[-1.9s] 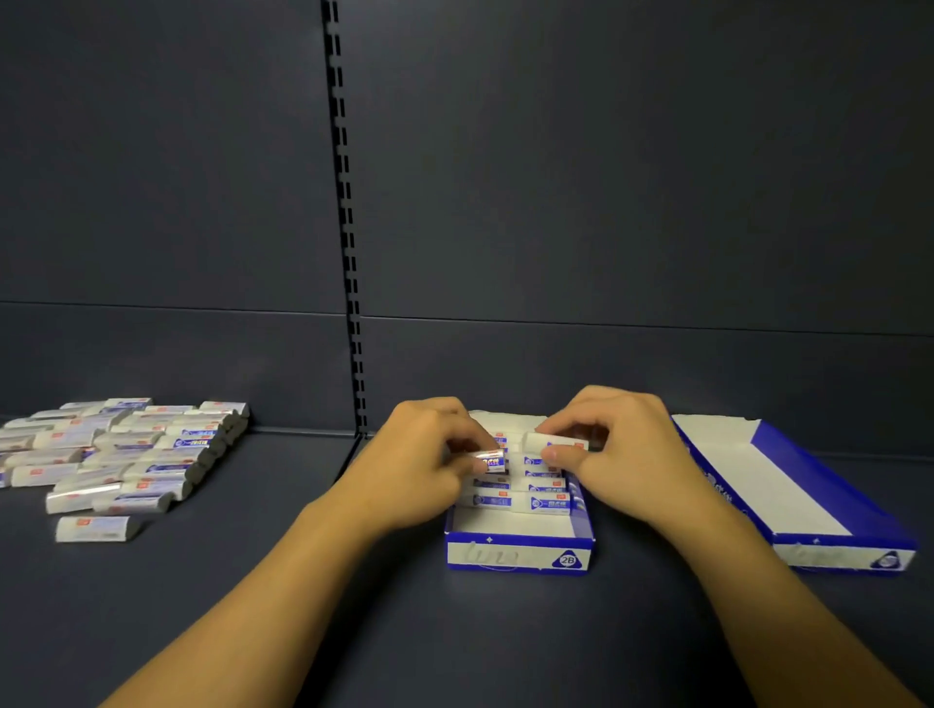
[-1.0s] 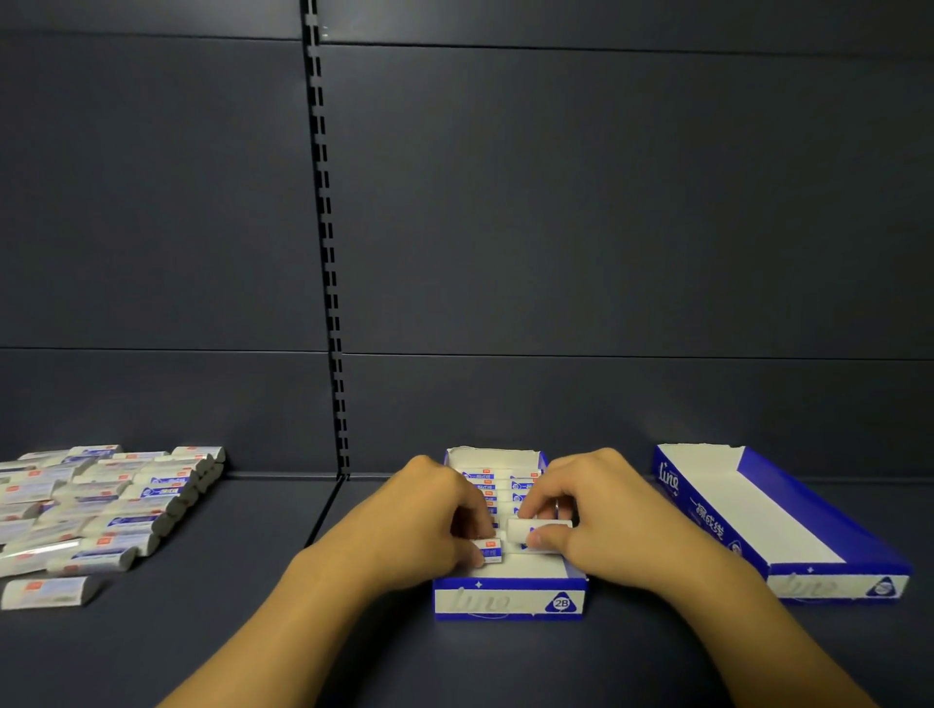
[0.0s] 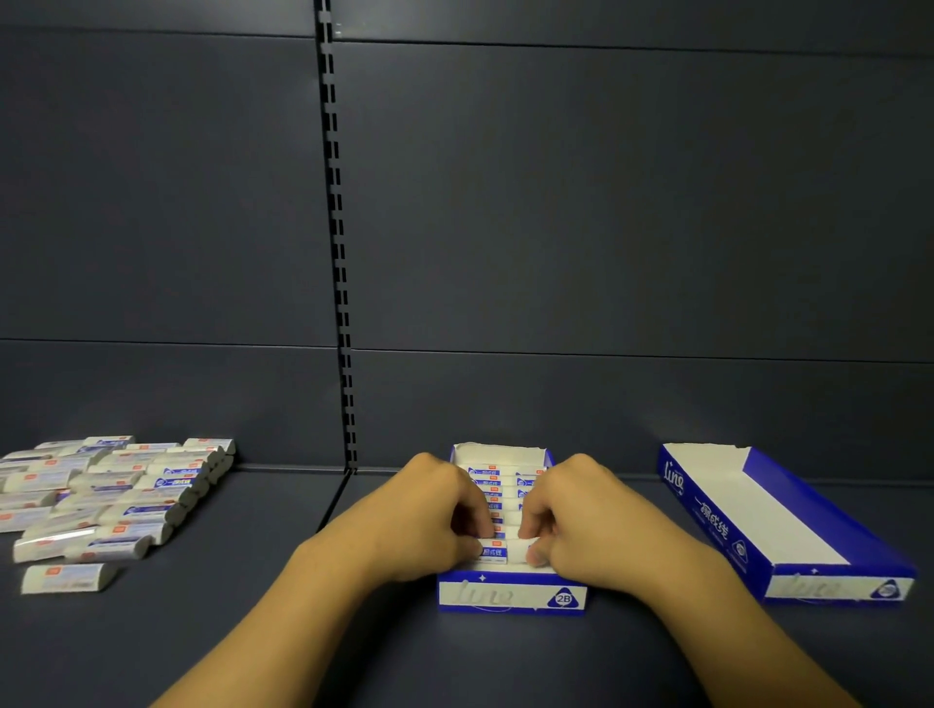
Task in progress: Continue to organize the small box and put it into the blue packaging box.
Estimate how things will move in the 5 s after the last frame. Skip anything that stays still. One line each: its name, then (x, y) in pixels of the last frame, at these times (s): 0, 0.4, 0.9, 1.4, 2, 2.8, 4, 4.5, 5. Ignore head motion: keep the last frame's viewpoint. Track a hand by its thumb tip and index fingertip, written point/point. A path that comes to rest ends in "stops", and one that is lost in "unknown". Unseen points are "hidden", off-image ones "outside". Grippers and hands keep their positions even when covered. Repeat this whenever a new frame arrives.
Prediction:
small white eraser box with blue label: hidden hidden outside outside outside outside outside outside (47, 524)
small white eraser box with blue label: hidden hidden (17, 518) (17, 518) (17, 518) (17, 518) outside outside (72, 566)
left hand: (480, 540)/(488, 530) (483, 538)/(494, 523) (442, 474)/(458, 461) (191, 537)/(209, 516) outside outside outside outside outside/(20, 519)
right hand: (523, 551)/(523, 530) (516, 553)/(517, 526) (503, 498)/(485, 456) (373, 544)/(367, 489) outside/(28, 602) outside outside/(0, 525) outside (25, 597)/(48, 570)

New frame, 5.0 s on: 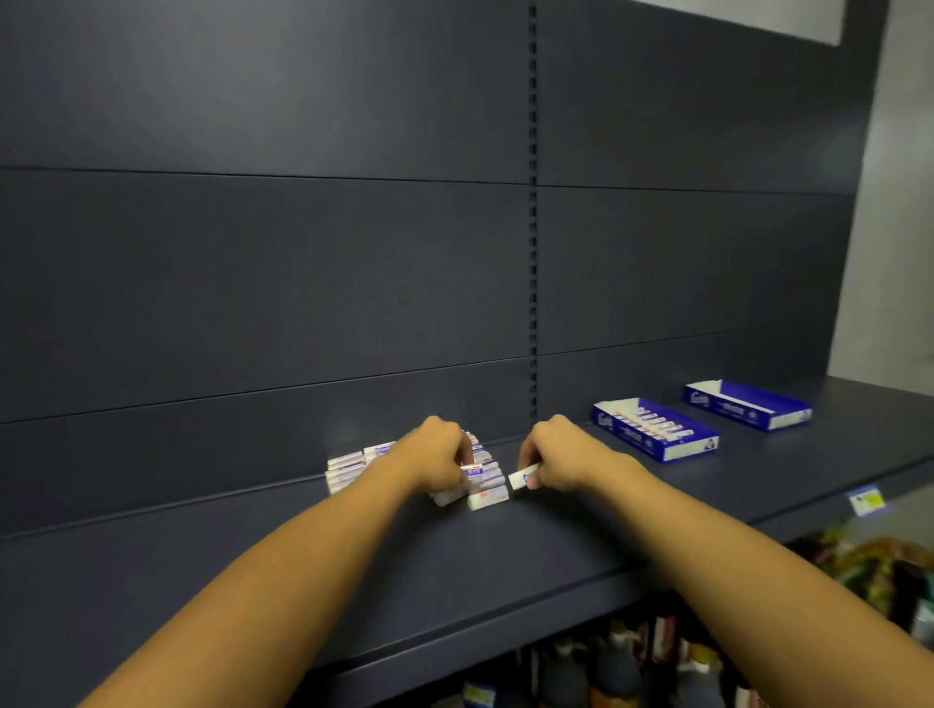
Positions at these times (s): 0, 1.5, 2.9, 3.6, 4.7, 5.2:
small white eraser box with blue label: (470, 472) (720, 452) (665, 415) (670, 430) (671, 443) (674, 441)
small white eraser box with blue label: (524, 476) (795, 463) (671, 413) (684, 420) (683, 436) (682, 439)
left hand: (459, 475)/(464, 469) (704, 451)/(706, 452) (655, 419)/(660, 411) (665, 433)/(664, 426) (661, 445)/(657, 439) (664, 445)/(660, 438)
right hand: (532, 485)/(523, 476) (800, 469)/(791, 463) (667, 419)/(659, 411) (676, 429)/(672, 418) (679, 438)/(669, 432) (680, 442)/(671, 434)

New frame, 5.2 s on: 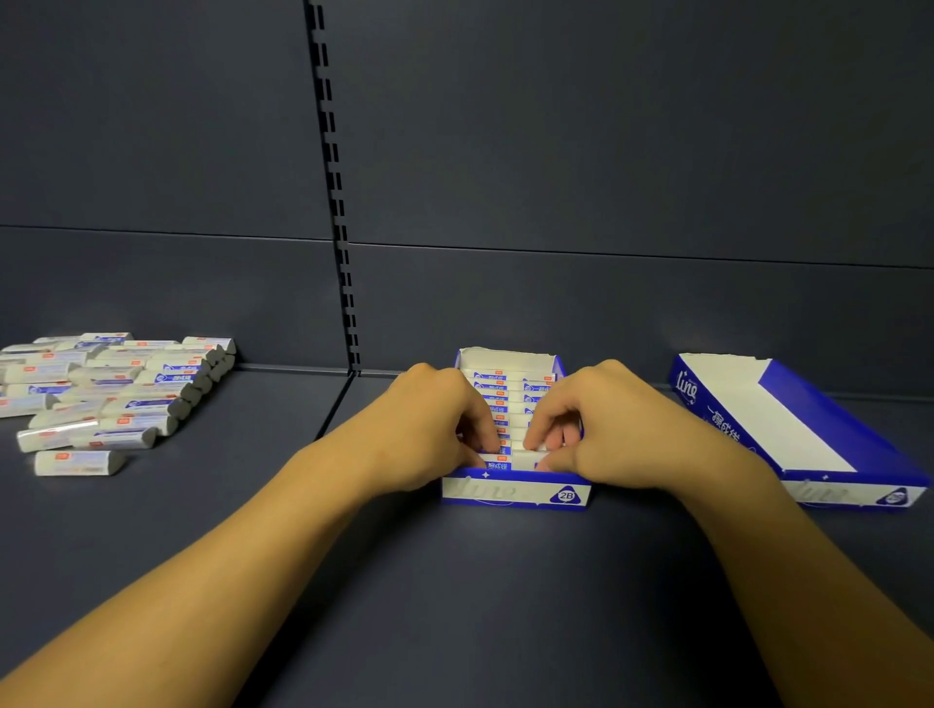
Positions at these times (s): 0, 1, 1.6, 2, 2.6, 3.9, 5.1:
left hand: (486, 460)/(495, 443) (487, 458)/(496, 450) (408, 390)/(429, 379) (231, 411)/(270, 397) outside outside outside
right hand: (532, 463)/(526, 442) (531, 464)/(540, 454) (509, 410)/(502, 384) (401, 431)/(382, 396) (141, 475)/(132, 451) outside outside

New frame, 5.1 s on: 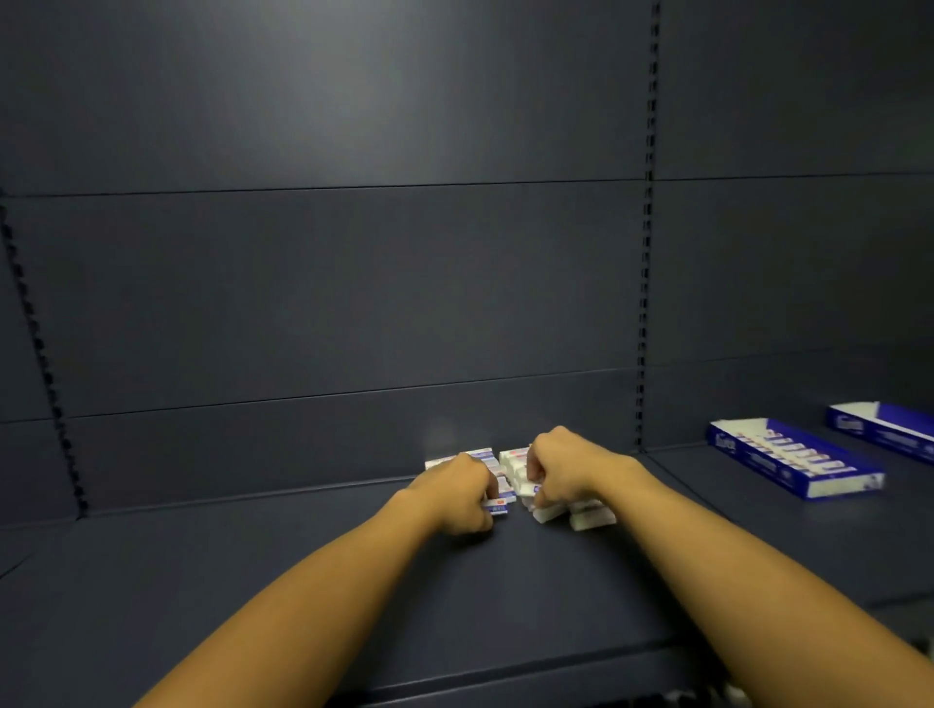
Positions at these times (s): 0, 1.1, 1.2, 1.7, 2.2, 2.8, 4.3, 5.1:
small white eraser box with blue label: (495, 509) (669, 499) (700, 503) (813, 497) (788, 445) (770, 425) (828, 473) (825, 477)
small white eraser box with blue label: (531, 491) (860, 543) (897, 554) outside outside (844, 434) (837, 448) (838, 453)
left hand: (482, 516)/(484, 507) (658, 504)/(665, 497) (686, 505)/(694, 502) (797, 494)/(798, 497) (784, 446)/(783, 436) (763, 429)/(765, 421) (809, 473)/(811, 466) (802, 473)/(812, 471)
right hand: (537, 507)/(536, 481) (880, 554)/(873, 542) (914, 563)/(904, 550) outside outside (844, 436)/(832, 432) (827, 453)/(825, 442) (829, 459)/(818, 447)

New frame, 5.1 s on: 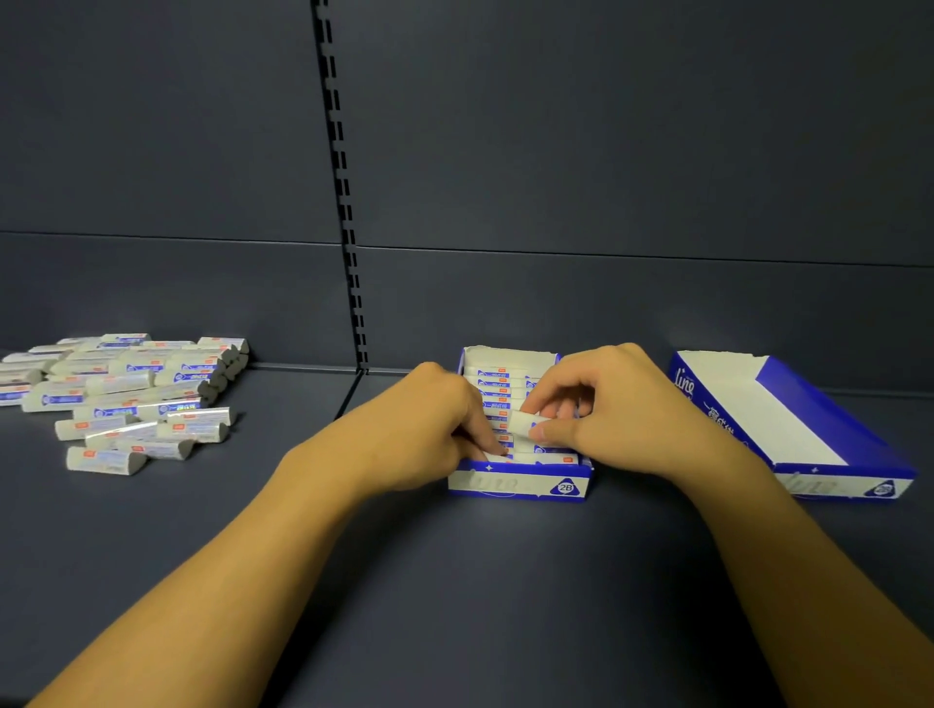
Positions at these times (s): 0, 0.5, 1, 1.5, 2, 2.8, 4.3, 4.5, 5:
small white eraser box with blue label: (530, 426) (535, 443) (526, 456) (530, 461) (547, 458) stops
left hand: (476, 444)/(504, 444) (489, 450)/(501, 451) (485, 451)/(494, 451) (486, 449)/(498, 450) (376, 379)/(383, 375) outside outside outside outside
right hand: (525, 431)/(524, 410) (527, 446)/(531, 430) (536, 456)/(530, 448) (534, 461)/(529, 454) (476, 410)/(472, 403) (223, 428)/(232, 401) (55, 373)/(23, 377) (53, 415)/(46, 387) (43, 428)/(41, 400)

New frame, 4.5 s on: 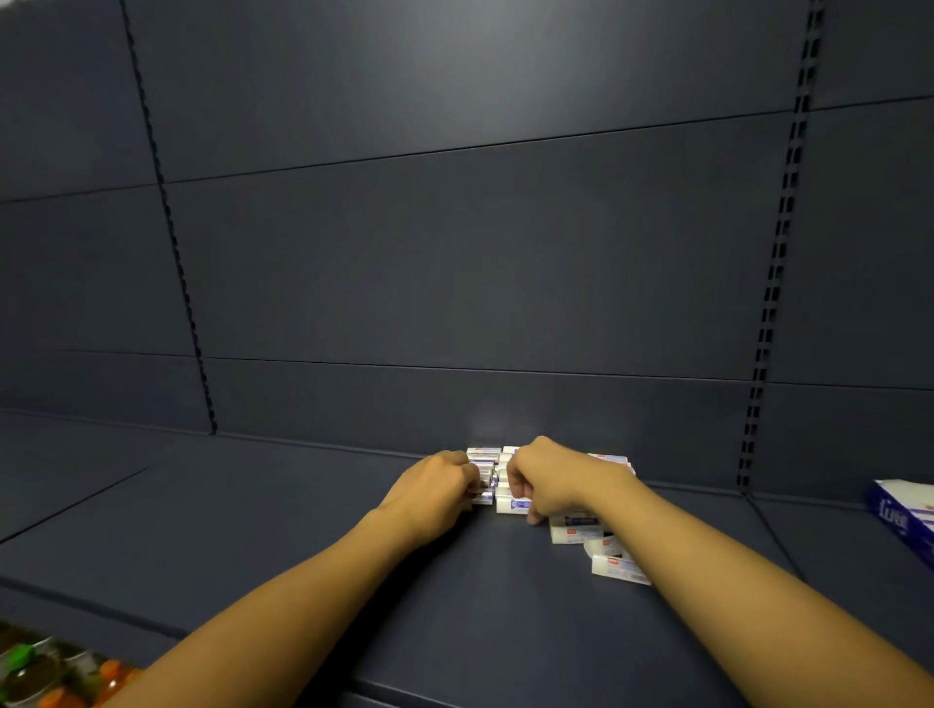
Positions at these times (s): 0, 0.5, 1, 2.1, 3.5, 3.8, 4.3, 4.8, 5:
small white eraser box with blue label: (482, 498) (474, 504) (474, 502) (821, 601) outside outside outside outside (932, 508)
small white eraser box with blue label: (514, 504) (511, 514) (515, 506) outside outside outside outside outside outside
left hand: (464, 495)/(471, 481) (462, 510)/(462, 491) (461, 509)/(462, 496) (798, 608)/(793, 581) outside (923, 481)/(927, 470) (913, 489)/(920, 477) (922, 491)/(915, 481) (923, 494)/(914, 480)
right hand: (537, 520)/(524, 495) (524, 530)/(518, 506) (523, 516)/(523, 505) outside outside outside outside outside outside

